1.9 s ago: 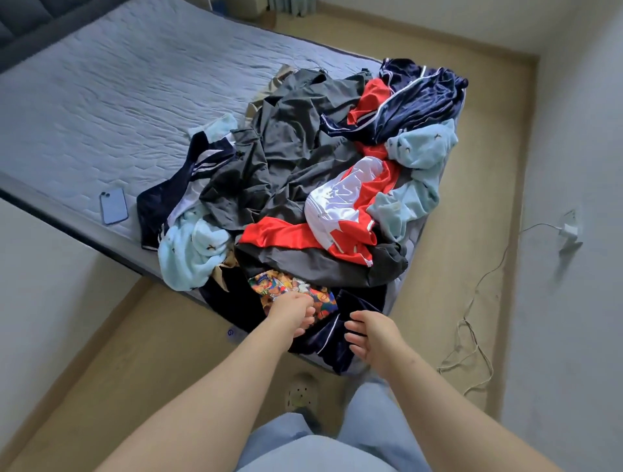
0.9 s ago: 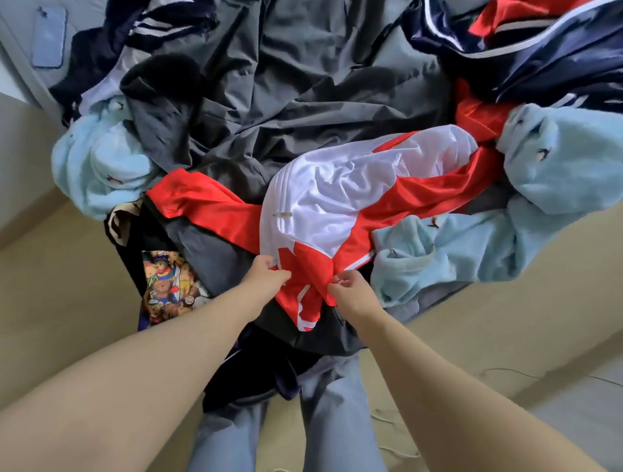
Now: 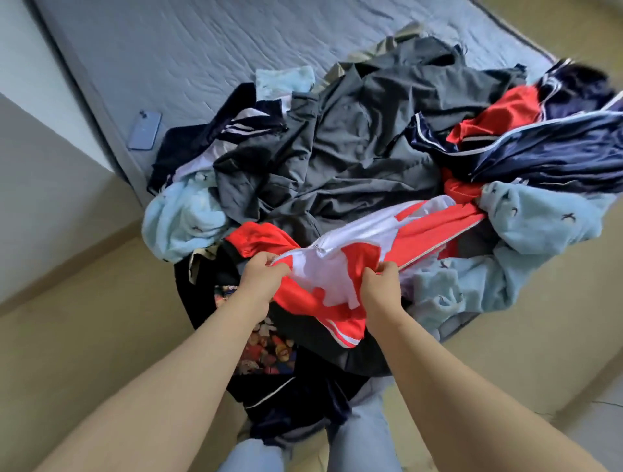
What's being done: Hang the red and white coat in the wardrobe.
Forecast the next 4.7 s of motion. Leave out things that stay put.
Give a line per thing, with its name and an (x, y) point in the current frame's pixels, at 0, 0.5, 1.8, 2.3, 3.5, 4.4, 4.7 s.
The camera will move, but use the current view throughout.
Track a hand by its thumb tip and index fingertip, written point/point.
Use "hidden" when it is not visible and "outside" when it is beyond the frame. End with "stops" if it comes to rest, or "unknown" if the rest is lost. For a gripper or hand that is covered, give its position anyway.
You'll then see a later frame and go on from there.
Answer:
red and white jacket: (341, 261) (2, 390) outside outside hidden hidden hidden
left hand: (287, 267)/(284, 264) outside (48, 420)/outside outside unknown
right hand: (369, 272)/(367, 268) (98, 250)/(69, 260) (135, 332)/(142, 364) outside unknown

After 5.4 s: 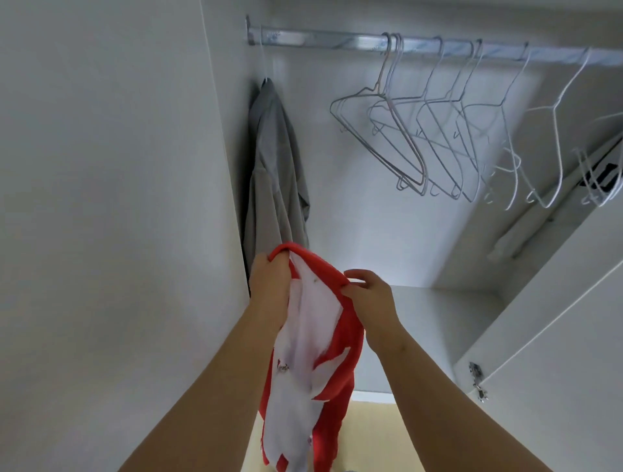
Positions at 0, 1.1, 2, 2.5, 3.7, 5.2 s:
red and white jacket: (310, 350) (346, 224) (342, 239) (348, 228) (348, 249) (371, 250)
pale pink wire hanger: (379, 131) (385, 120) (382, 113) (352, 137) (384, 202) (407, 206)
left hand: (283, 251)/(286, 255) (312, 147)/(306, 151) (305, 150)/(297, 155) (322, 136)/(323, 132) (319, 164)/(331, 166) (398, 176)/(387, 175)
right hand: (345, 288)/(340, 272) (408, 154)/(401, 139) (390, 133)/(385, 139) (381, 169)/(383, 175) (400, 181)/(397, 187) (404, 173)/(402, 176)

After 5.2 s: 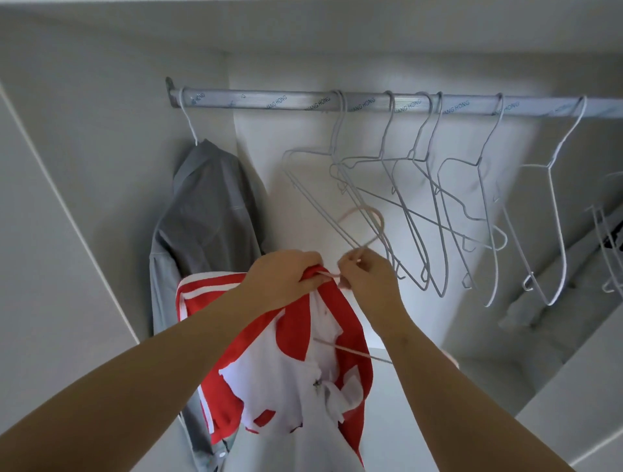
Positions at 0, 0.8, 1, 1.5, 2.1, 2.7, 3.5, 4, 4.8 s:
red and white jacket: (287, 375) (243, 361) (247, 365) (266, 373) (284, 377) (278, 386) (291, 401) (298, 400) (300, 395)
pale pink wire hanger: (346, 307) (289, 265) (289, 269) (282, 289) (284, 299) (274, 307) (268, 324) (282, 327) (306, 319)
left hand: (330, 267)/(322, 262) (261, 243)/(256, 245) (267, 244)/(264, 246) (261, 262)/(263, 262) (252, 263)/(261, 270) (246, 277)/(253, 285) (267, 294)/(274, 304) (290, 302)/(290, 310) (320, 301)/(315, 288)
right hand: (338, 263)/(334, 267) (315, 318)/(321, 327) (301, 327)/(325, 310) (348, 333)/(341, 332) (401, 334)/(408, 335) (419, 307)/(388, 335) (393, 316)/(413, 343) (417, 329)/(423, 344) (355, 283)/(364, 321)

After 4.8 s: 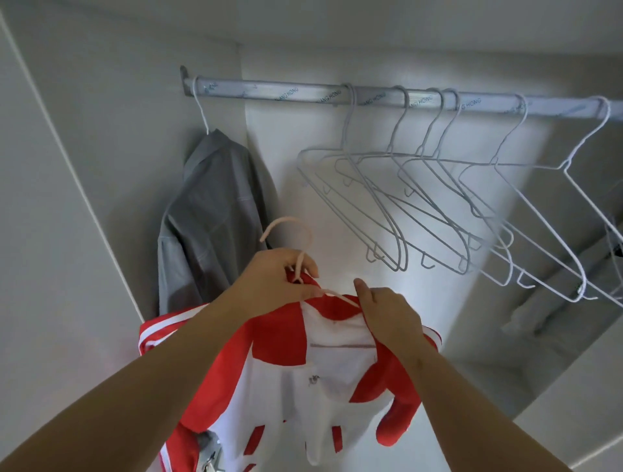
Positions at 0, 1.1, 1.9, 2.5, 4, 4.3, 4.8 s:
red and white jacket: (297, 380) (323, 350) (261, 234) (237, 251) (212, 405) hidden hidden
pale pink wire hanger: (307, 307) (319, 265) (261, 132) (239, 155) hidden hidden hidden
left hand: (321, 290)/(317, 276) (286, 238)/(289, 226) (209, 161)/(221, 159) (201, 171)/(208, 163) outside unknown
right hand: (356, 275)/(363, 312) (351, 263)/(342, 272) (268, 141)/(261, 147) (237, 163)/(238, 169) outside unknown

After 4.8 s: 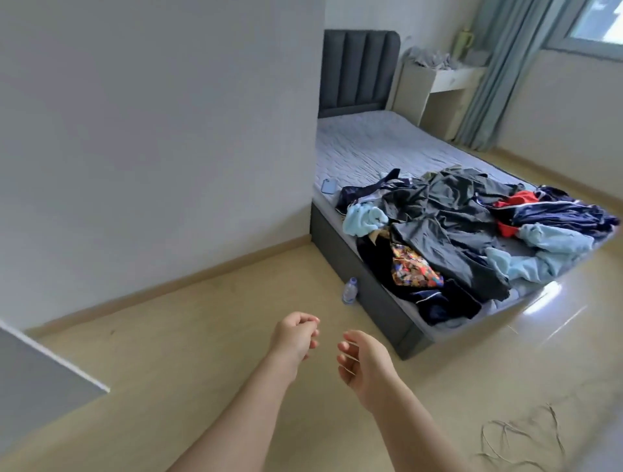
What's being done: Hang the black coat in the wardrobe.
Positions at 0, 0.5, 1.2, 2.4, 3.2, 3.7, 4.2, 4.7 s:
black hooded coat: (448, 219) (448, 219) (448, 219) (447, 228) (452, 213) (454, 228) (452, 242) (453, 245)
left hand: (311, 323)/(320, 323) (407, 289)/(419, 289) (436, 224)/(444, 224) (442, 262)/(421, 262) (440, 235)/(445, 234) (454, 251)/(464, 251) (419, 248)/(398, 255) (419, 253)/(404, 255)
right hand: (343, 340)/(342, 339) (434, 314)/(435, 312) (457, 240)/(456, 238) (472, 271)/(472, 264) (456, 243)/(452, 235) (464, 238)/(459, 246) (461, 270)/(455, 268) (459, 267)/(456, 269)

